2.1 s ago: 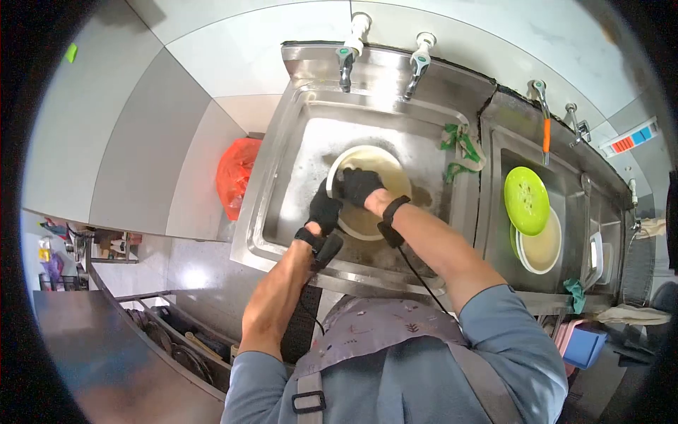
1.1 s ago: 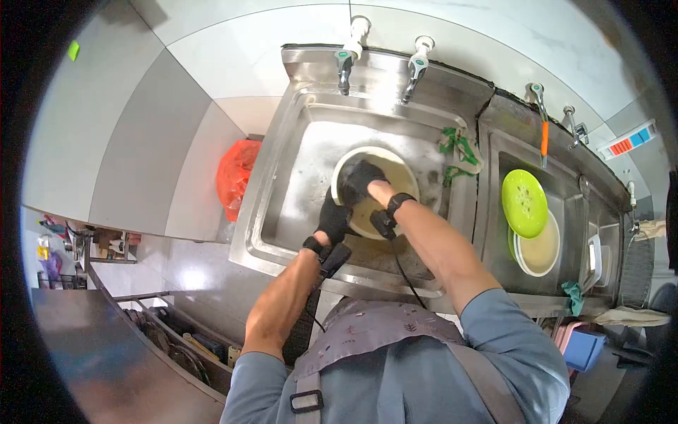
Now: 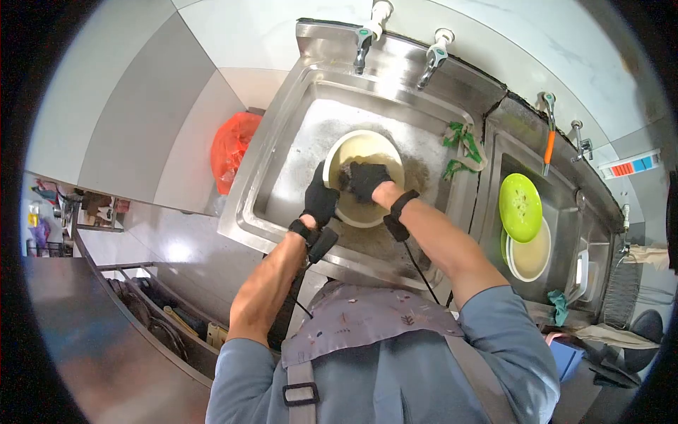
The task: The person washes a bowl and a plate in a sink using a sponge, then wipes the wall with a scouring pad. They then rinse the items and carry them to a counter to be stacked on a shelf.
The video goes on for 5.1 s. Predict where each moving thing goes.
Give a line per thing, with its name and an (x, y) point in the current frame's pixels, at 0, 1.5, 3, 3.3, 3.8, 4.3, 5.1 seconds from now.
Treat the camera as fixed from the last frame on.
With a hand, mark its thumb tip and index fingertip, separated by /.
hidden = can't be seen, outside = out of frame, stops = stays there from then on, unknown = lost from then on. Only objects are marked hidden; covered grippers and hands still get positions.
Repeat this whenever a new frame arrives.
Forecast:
cream plastic bowl: (363, 178) (364, 171) (365, 172) (358, 167) (353, 155) (361, 163) (356, 159)
steel wool scouring pad: (346, 178) (354, 189) (343, 159) (343, 195) (394, 159) (389, 156) (361, 178)
left hand: (338, 180)/(332, 163) (334, 179)/(327, 152) (335, 183)/(334, 155) (328, 174)/(324, 149) (317, 173)/(314, 145) (322, 169)/(318, 164) (351, 159)/(348, 152)
right hand: (355, 178)/(353, 165) (357, 185)/(356, 179) (351, 172)/(353, 160) (349, 192)/(347, 188) (391, 148)/(391, 144) (391, 149)/(400, 143) (369, 172)/(370, 165)

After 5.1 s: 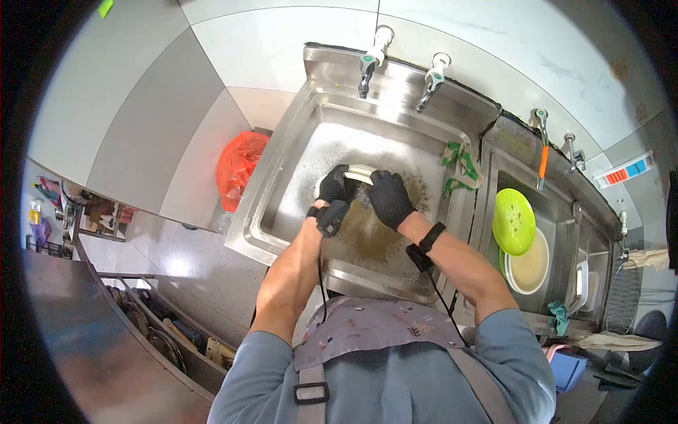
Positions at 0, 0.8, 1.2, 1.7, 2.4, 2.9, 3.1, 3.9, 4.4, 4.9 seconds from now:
cream plastic bowl: (360, 178) (347, 186) (347, 180) (368, 190) (342, 159) (356, 181) (360, 185) (360, 188) (358, 191) (373, 194)
steel wool scouring pad: (364, 196) (409, 179) (350, 186) (387, 154) (366, 211) (400, 186) (400, 191) (408, 201) (429, 213) (475, 140)
left hand: (355, 179)/(352, 172) (333, 203)/(335, 194) (345, 195)/(347, 182) (344, 209)/(353, 192) (339, 189)/(342, 188) (382, 211)/(383, 203) (379, 213)/(384, 205) (328, 169)/(331, 167) (313, 177)/(325, 170) (333, 192)/(331, 178)
right hand: (372, 190)/(373, 184) (402, 189)/(404, 185) (359, 189)/(353, 180) (381, 149)/(375, 142) (364, 206)/(364, 207) (390, 183)/(394, 184) (391, 184)/(393, 184) (397, 195)/(405, 181) (421, 218)/(429, 193) (475, 146)/(484, 126)

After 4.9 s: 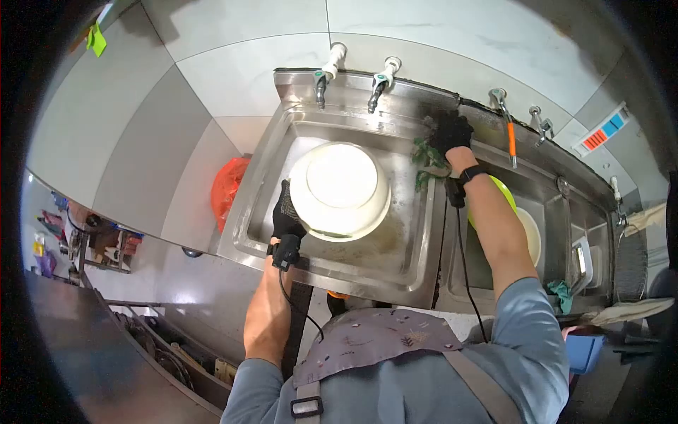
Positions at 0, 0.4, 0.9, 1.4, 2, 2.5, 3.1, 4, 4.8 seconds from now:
cream plastic bowl: (339, 191) (355, 193) (370, 201) (386, 192) (397, 168) (412, 163) (443, 161) (553, 233) (553, 257)
left hand: (302, 193)/(301, 181) (304, 191)/(322, 186) (320, 197)/(336, 191) (338, 189)/(353, 182) (355, 165)/(366, 159) (372, 159)/(386, 153) (399, 153)/(409, 150) (492, 223)/(494, 223) (523, 270)/(520, 267)
right hand: (434, 135)/(439, 114) (437, 140)/(435, 132) (441, 150)/(445, 140) (440, 153)/(446, 141) (450, 152)/(457, 154) (450, 155)/(455, 158) (477, 167)/(477, 168) (592, 237)/(579, 224) (545, 286)/(540, 273)

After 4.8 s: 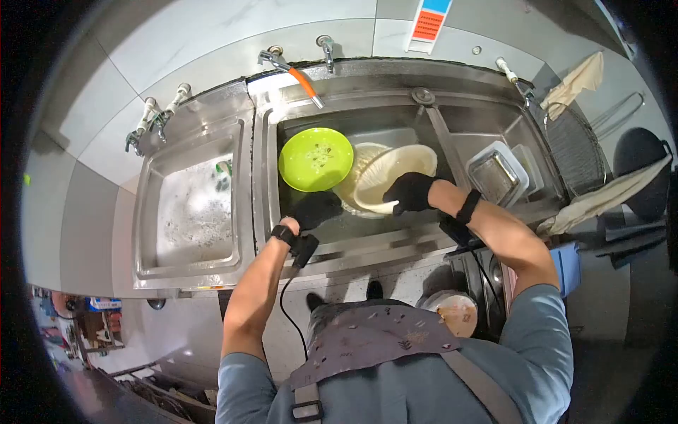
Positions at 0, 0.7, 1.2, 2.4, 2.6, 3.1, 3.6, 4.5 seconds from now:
cream plastic bowl: (395, 177) (379, 171) (377, 177) (375, 153) (372, 144) (376, 130) (371, 124) (354, 142)
left hand: (338, 208)/(338, 206) (346, 217)/(343, 211) (347, 193)/(341, 193) (339, 175)/(336, 159) (337, 157)/(330, 146) (369, 178)/(371, 157) (372, 173)/(374, 149) (366, 160)/(359, 159)
right hand: (397, 215)/(388, 201) (376, 192)/(377, 179) (383, 201)/(375, 202) (408, 139)/(410, 132) (408, 143)/(408, 142) (419, 125)/(419, 113) (413, 133)/(412, 131) (399, 138)/(396, 130)

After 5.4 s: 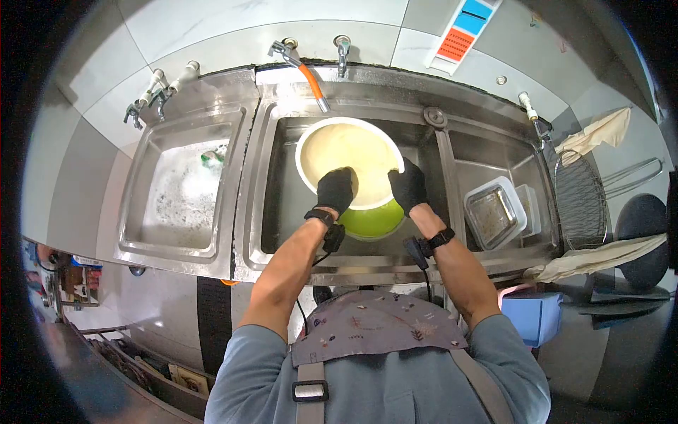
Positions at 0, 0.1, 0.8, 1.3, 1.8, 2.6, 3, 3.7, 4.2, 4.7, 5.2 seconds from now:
cream plastic bowl: (349, 162) (349, 159) (367, 146) (363, 150) (370, 170) (366, 175) (357, 184) (358, 196) (359, 183) (357, 175) (374, 165)
left hand: (351, 181)/(350, 175) (349, 180)/(348, 171) (361, 197)/(375, 175) (366, 208)/(377, 182) (356, 219)/(353, 200) (329, 171)/(316, 156) (324, 214)/(322, 199) (326, 205)/(331, 190) (331, 195)/(332, 181) (330, 215)/(327, 198) (319, 192)/(323, 197)
right hand: (394, 169)/(393, 161) (393, 169)/(392, 160) (405, 165)/(405, 159) (403, 168)/(403, 161) (406, 169)/(410, 160) (402, 172)/(404, 165) (393, 173)/(395, 165) (335, 186)/(334, 179) (341, 202)/(334, 202) (391, 173)/(390, 174) (411, 160)/(411, 161)

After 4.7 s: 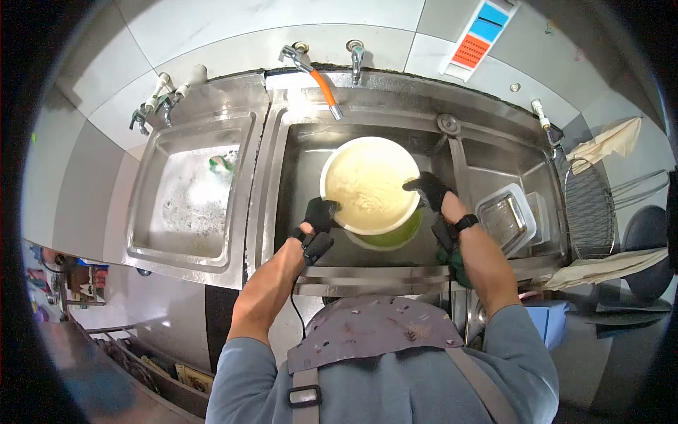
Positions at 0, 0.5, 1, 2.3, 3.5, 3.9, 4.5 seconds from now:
cream plastic bowl: (371, 185) (387, 173) (373, 181) (340, 161) (296, 174) (293, 176) (303, 183)
lime green plate: (389, 232) (389, 232) (389, 232) (393, 212) (407, 183) stops
cream plastic bowl: hidden (380, 245) (380, 245) (380, 245) (368, 211) (368, 207) (412, 136)
left hand: (343, 225)/(340, 207) (333, 203)/(337, 207) (327, 208)/(328, 208) (289, 180)/(283, 160) (299, 230)/(289, 221) (295, 232)/(287, 224) (295, 233)/(293, 223)
right hand: (406, 185)/(405, 184) (425, 169)/(424, 169) (406, 169)/(408, 166) (410, 194)/(417, 188) (393, 201)/(404, 197) (396, 180)/(396, 178) (456, 129)/(449, 100)

